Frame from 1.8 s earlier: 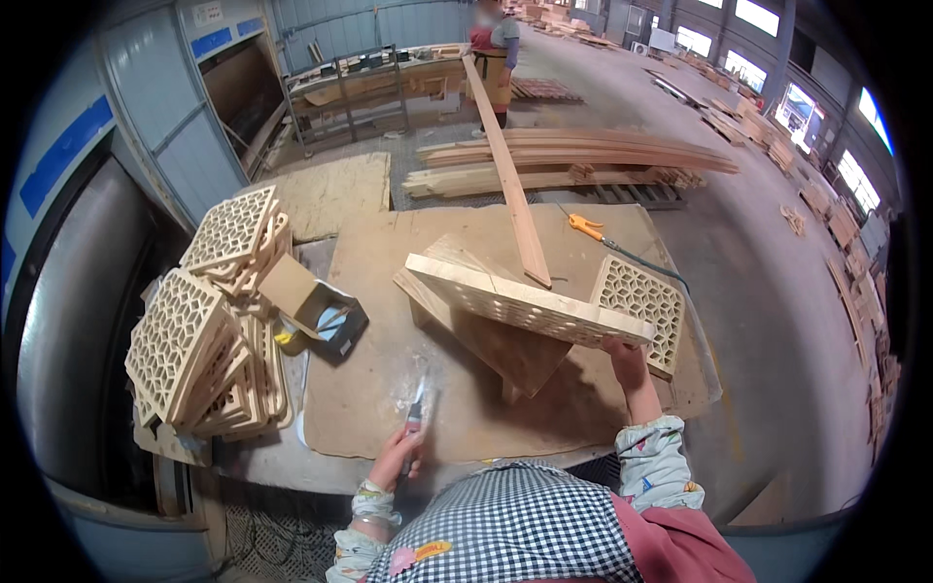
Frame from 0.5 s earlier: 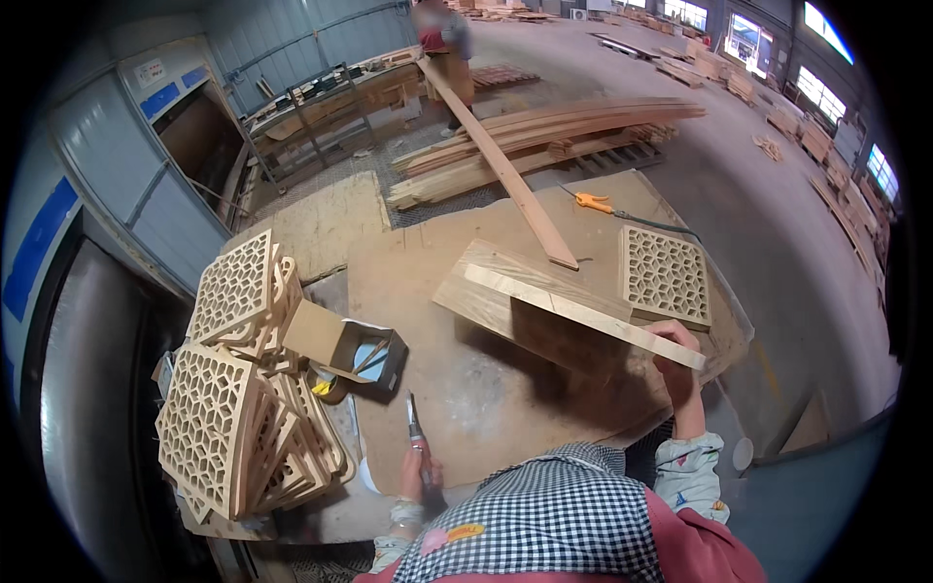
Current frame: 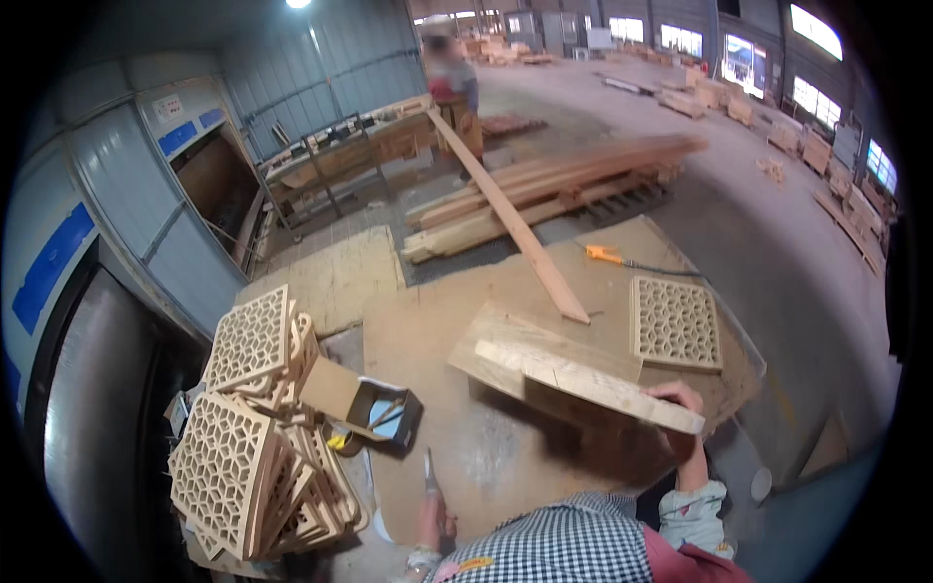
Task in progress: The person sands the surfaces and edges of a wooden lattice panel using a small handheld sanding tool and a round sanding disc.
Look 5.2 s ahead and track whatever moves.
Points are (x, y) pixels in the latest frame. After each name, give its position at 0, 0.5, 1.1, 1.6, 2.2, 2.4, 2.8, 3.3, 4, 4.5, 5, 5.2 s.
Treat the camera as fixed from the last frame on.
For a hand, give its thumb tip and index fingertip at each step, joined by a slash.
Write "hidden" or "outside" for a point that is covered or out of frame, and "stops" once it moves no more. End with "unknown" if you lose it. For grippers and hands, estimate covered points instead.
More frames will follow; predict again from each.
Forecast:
wooden lattice panel with a rounded corner: (586, 385) (580, 392) (581, 390) (584, 386) (597, 348) (592, 338) (606, 300) (587, 305) (557, 353) (565, 335) (566, 341) (565, 344)
red and black handheld sanding tool: (433, 496) (435, 495) (434, 492) (435, 494) (434, 495) (432, 499) (436, 512) (436, 513) (545, 491) (561, 452) (562, 436) (561, 427)
worn folded sandpaper piece: (429, 465) (430, 464) (430, 463) (430, 464) (428, 464) (421, 469) (418, 484) (417, 487) (560, 424) (574, 386) (574, 374) (574, 370)
left hand: (431, 498)/(444, 504) (431, 504)/(443, 510) (433, 498)/(443, 500) (435, 498)/(444, 501) (433, 499)/(443, 504) (434, 501)/(441, 505) (438, 511)/(448, 517) (434, 513)/(445, 517) (559, 506)/(525, 476) (582, 468)/(546, 440) (577, 446)/(545, 426) (576, 438)/(544, 421)
right hand: (649, 405)/(654, 397) (646, 416)/(648, 402) (642, 420)/(645, 404) (646, 410)/(648, 398) (665, 379)/(666, 361) (667, 359)/(666, 342) (691, 267)/(693, 245) (661, 263)/(660, 232) (622, 336)/(624, 307) (628, 323)/(633, 297) (629, 335)/(633, 303) (629, 335)/(632, 303)

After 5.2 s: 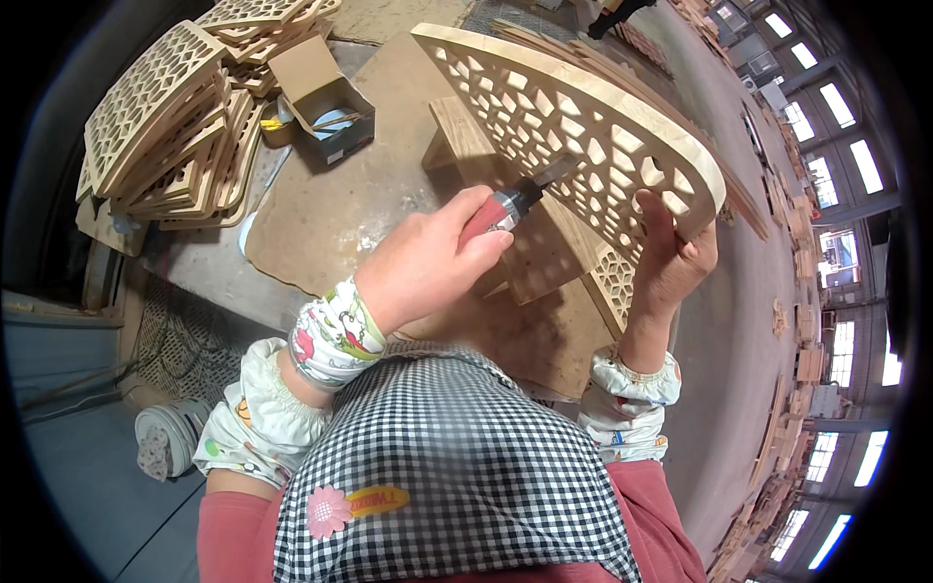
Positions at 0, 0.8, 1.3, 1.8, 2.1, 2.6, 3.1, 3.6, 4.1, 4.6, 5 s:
wooden lattice panel with a rounded corner: (571, 136) (600, 144) (571, 145) (567, 143) (575, 146) (570, 157) (595, 169) (522, 202) (503, 204) stops
red and black handheld sanding tool: (493, 216) (409, 277) (410, 291) (416, 298) (444, 263) (469, 248) (433, 252) (338, 245) (435, 302) (448, 341) (433, 337)
worn folded sandpaper piece: (557, 169) (467, 207) (466, 226) (484, 229) (522, 198) (548, 186) (511, 175) (357, 117) (505, 215) (528, 287) (512, 262)
left hand: (499, 239)/(479, 198) (418, 311)/(410, 263) (416, 319)/(411, 276) (427, 327)/(425, 278) (448, 295)/(451, 251) (487, 240)/(498, 242) (436, 292)/(431, 209) (295, 255)/(376, 220) (405, 304)/(463, 298) (433, 347)/(474, 344) (396, 328)/(462, 339)
right hand: (641, 191)/(670, 168) (667, 206)/(680, 192) (640, 207)/(665, 190) (641, 210)/(656, 197) (649, 223)/(659, 212) (651, 239)/(662, 228) (671, 213)/(651, 212) (561, 273)/(541, 285) (567, 221)/(564, 192) (556, 260)/(536, 272) (530, 256)/(507, 232)

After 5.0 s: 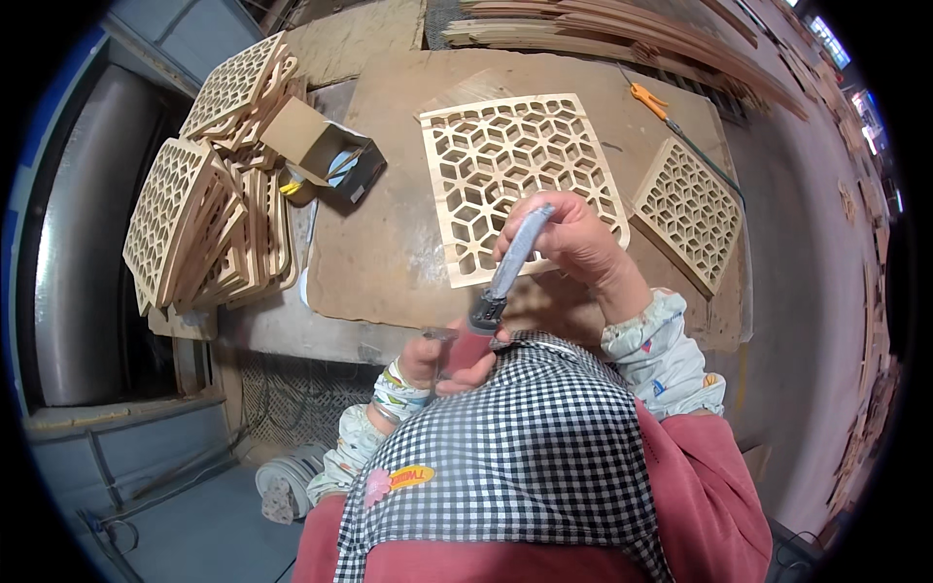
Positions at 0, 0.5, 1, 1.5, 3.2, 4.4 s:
red and black handheld sanding tool: (472, 340) (462, 293) (446, 308) (482, 321) (391, 332) (397, 273)
worn folded sandpaper piece: (522, 248) (539, 234) (559, 212) (679, 265) hidden hidden
left hand: (431, 342)/(506, 333) (473, 317)/(466, 274) (457, 335)/(449, 289) (484, 349)/(488, 301) (394, 349)/(412, 308) (356, 158)/(355, 157)
right hand: (531, 239)/(504, 222) (555, 209)/(539, 212) (586, 204)/(569, 180) (703, 273)/(695, 241) (594, 411)/(593, 419) (627, 371)/(626, 378)

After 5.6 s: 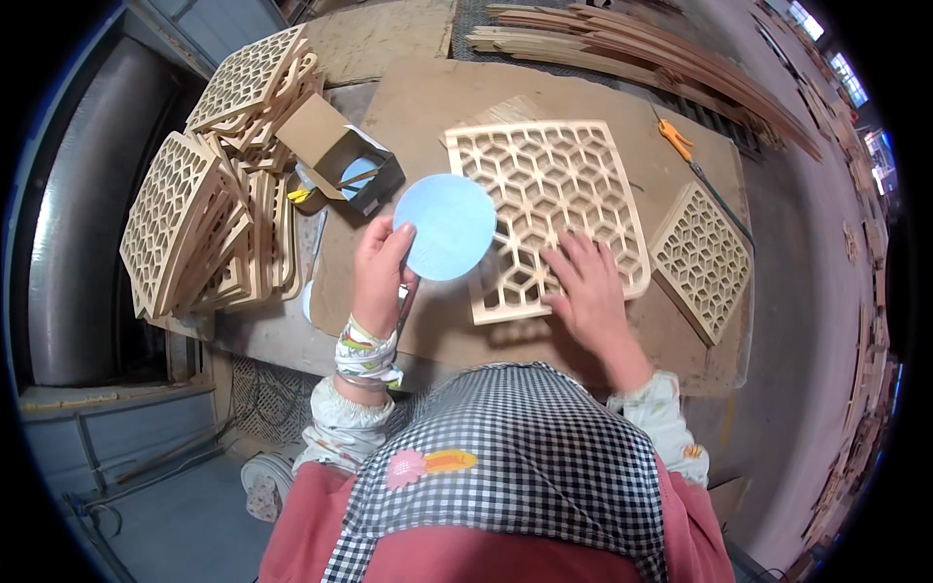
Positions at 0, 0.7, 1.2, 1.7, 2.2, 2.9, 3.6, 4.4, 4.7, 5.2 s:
wooden lattice panel with a rounded corner: (548, 213) (544, 155) stops
blue sanding disc: (445, 227) (578, 285) (580, 267) (581, 270) (578, 271) (560, 270) (559, 277) stops
left hand: (406, 227)/(413, 227) (558, 275)/(553, 269) (551, 278)/(550, 261) (568, 325)/(566, 279) (572, 326)/(565, 281) (521, 313)/(520, 283) (304, 190)/(306, 193) (309, 197)/(307, 199) stops
right hand: (545, 297)/(551, 251) (594, 327)/(599, 294) (601, 276)/(610, 276) (594, 273)/(613, 277) (590, 271)/(613, 270) (552, 263)/(557, 210) (551, 268)/(561, 217) (551, 267)/(563, 219) stops

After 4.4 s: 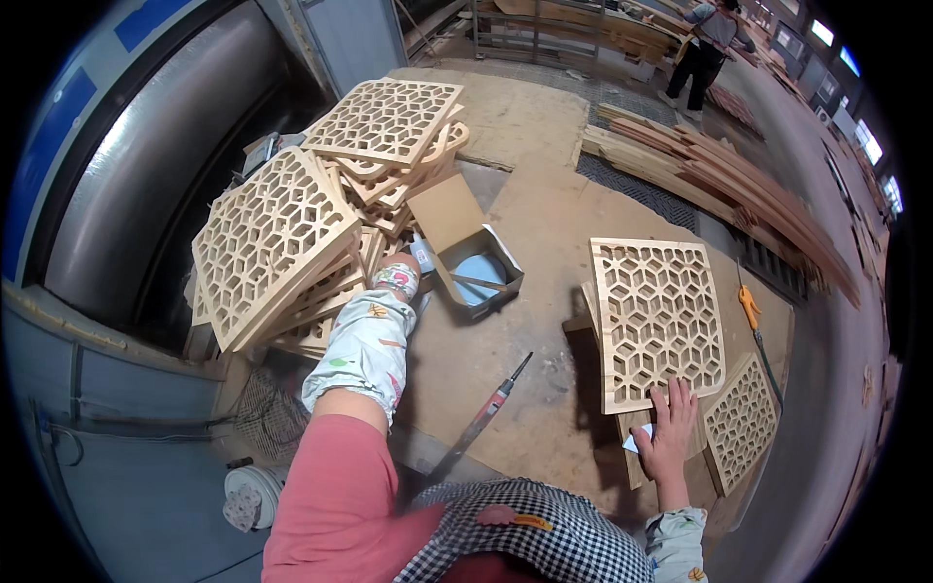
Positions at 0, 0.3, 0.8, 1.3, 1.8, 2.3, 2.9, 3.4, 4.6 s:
blue sanding disc: (639, 439) (638, 439) (640, 438) (642, 440) (632, 448) (632, 449) (639, 453) (634, 449) (627, 456)
yellow utility knife: hidden hidden hidden hidden (557, 447) (598, 445) (607, 450) (608, 458) (623, 475)
left hand: (410, 269)/(406, 268) (412, 272)/(410, 272) (413, 273)/(414, 271) (425, 277)/(418, 272) (548, 451)/(554, 451) (591, 447)/(593, 453) (601, 447)/(601, 457) (601, 460)/(599, 470) (622, 471)/(611, 486)
right hand: (634, 428)/(658, 391) (636, 427)/(657, 390) (639, 426)/(659, 387) (641, 427)/(662, 389) (635, 433)/(661, 401) (638, 432)/(659, 398) (647, 445)/(665, 397) (640, 427)/(664, 392) (630, 423)/(648, 386)

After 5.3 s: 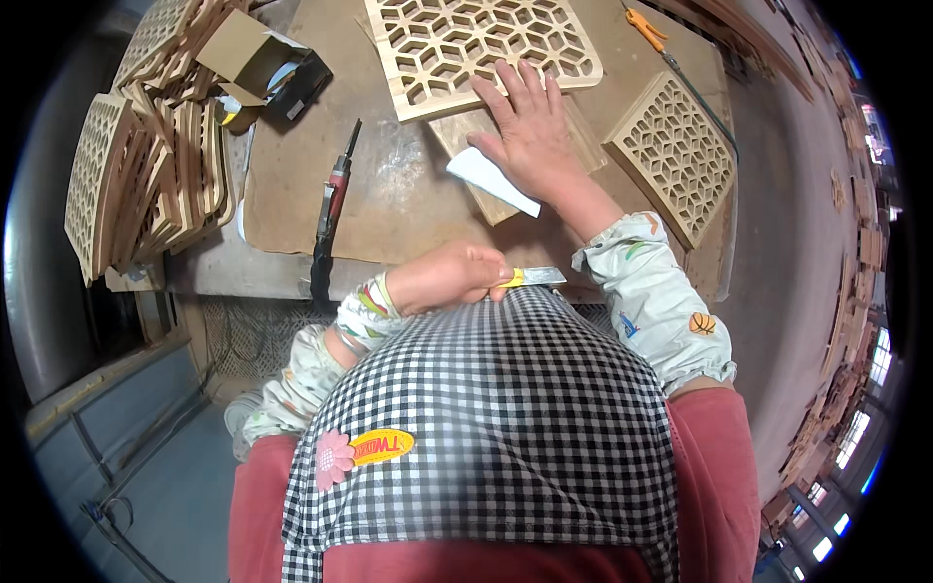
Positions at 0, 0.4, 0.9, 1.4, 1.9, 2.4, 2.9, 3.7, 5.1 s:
blue sanding disc: (491, 181) (493, 167) (502, 115) (518, 149) (538, 185) (544, 201) (501, 188) (588, 138) (511, 165)
blue sanding disc half: hidden hidden hidden hidden (490, 160) (424, 185) (402, 187) (216, 105) hidden
yellow utility knife: (519, 277) (323, 164) (311, 183) stops
left hand: (511, 270)/(495, 297) (327, 171)/(330, 168) (399, 175)/(402, 149) (475, 148)/(492, 128) (457, 184)/(469, 147) (388, 180)/(397, 173) (363, 183)/(370, 177) (205, 122)/(203, 118) (479, 194)/(483, 181)
right hand: (473, 137)/(477, 80) (499, 191)/(521, 148) (543, 140)/(534, 127) (545, 179)/(539, 168) (568, 207)/(556, 185) (560, 202)/(545, 191) (530, 188)/(515, 181) (611, 168)/(602, 144) (504, 199)/(514, 191)

